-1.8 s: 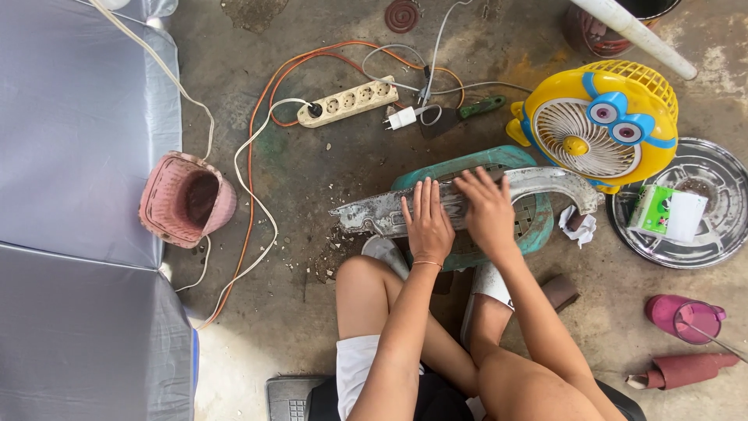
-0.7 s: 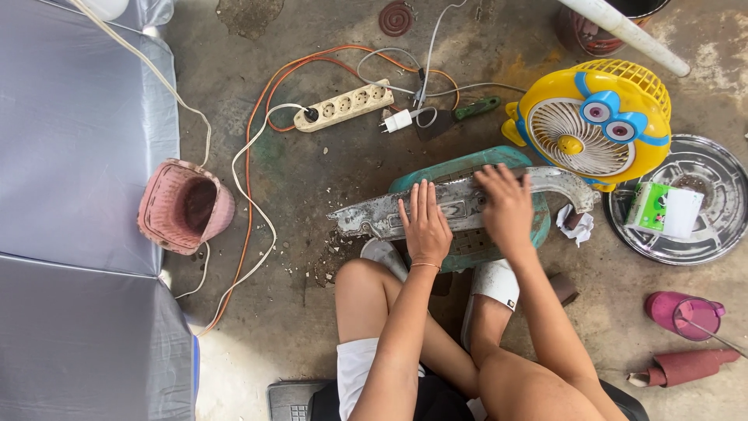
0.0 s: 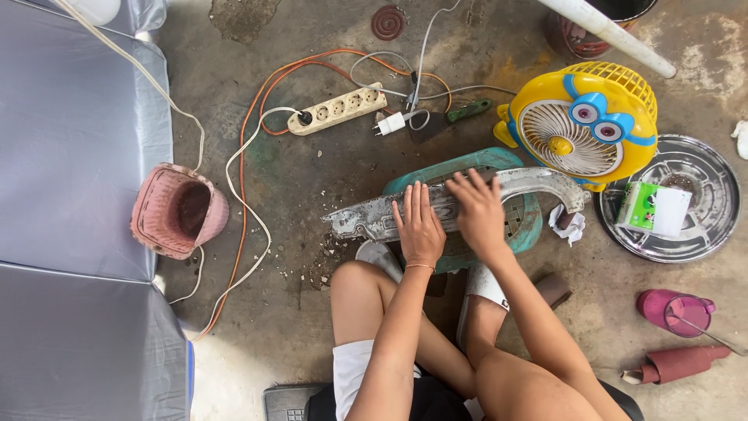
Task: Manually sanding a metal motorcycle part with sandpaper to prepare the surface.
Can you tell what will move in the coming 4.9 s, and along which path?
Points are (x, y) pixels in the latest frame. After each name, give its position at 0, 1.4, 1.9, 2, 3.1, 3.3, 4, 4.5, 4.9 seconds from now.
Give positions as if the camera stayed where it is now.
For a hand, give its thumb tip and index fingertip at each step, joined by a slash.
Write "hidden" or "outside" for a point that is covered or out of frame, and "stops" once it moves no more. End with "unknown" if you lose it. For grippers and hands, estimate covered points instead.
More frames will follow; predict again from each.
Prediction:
small dark piece of sandpaper: hidden (519, 177) hidden hidden hidden hidden hidden (543, 174) hidden
right hand: (466, 202)/(445, 183) (533, 190)/(516, 168) (477, 194)/(457, 178) (454, 204)/(434, 189) (454, 206)/(433, 191) (493, 192)/(471, 175) (454, 204)/(433, 188) (554, 188)/(541, 165) (481, 196)/(458, 179)

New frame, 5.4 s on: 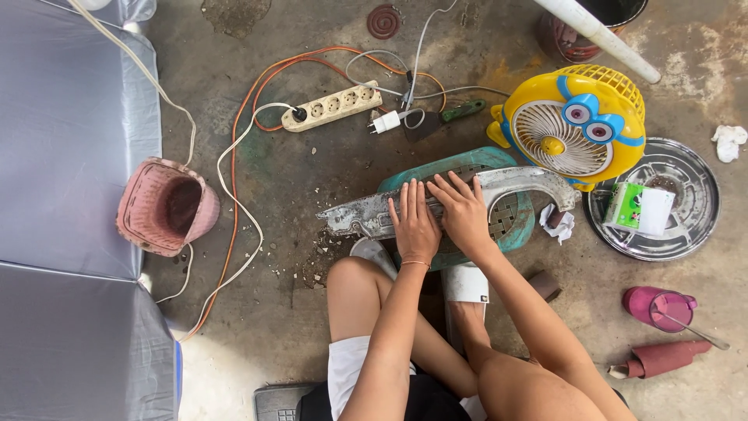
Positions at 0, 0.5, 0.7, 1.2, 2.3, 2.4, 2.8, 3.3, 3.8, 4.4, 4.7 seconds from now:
right hand: (449, 205)/(429, 185) (462, 200)/(439, 180) (511, 190)/(492, 164) (476, 203)/(453, 181) (460, 197)/(437, 182) (452, 202)/(430, 185) (533, 186)/(519, 162) (472, 195)/(453, 176) (513, 190)/(496, 167) (455, 199)/(435, 183) (472, 197)/(452, 178)

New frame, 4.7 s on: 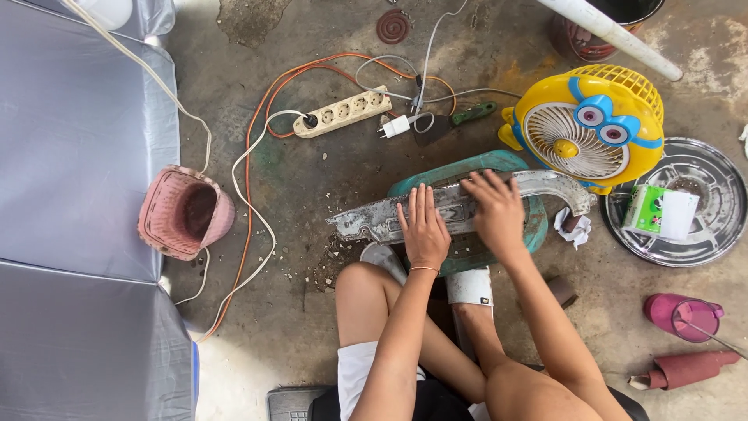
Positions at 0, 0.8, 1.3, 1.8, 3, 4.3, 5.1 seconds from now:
left hand: (435, 211)/(430, 187) (435, 211)/(429, 187) (435, 210)/(429, 186) (435, 211)/(430, 188) (435, 211)/(430, 188) (439, 199)/(437, 197) (439, 181)/(433, 165)
right hand: (483, 202)/(461, 183) (459, 210)/(436, 192) (559, 188)/(545, 164) (458, 209)/(435, 191) (458, 209)/(436, 191) (531, 206)/(510, 186) (558, 205)/(546, 178)

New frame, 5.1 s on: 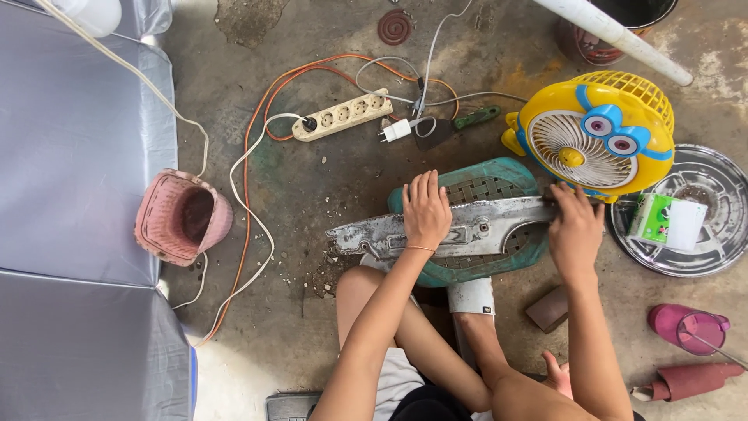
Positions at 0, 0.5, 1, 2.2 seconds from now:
right hand: (565, 215)/(553, 188) (477, 231)/(455, 206) (559, 215)/(545, 192) (473, 226)/(454, 207)

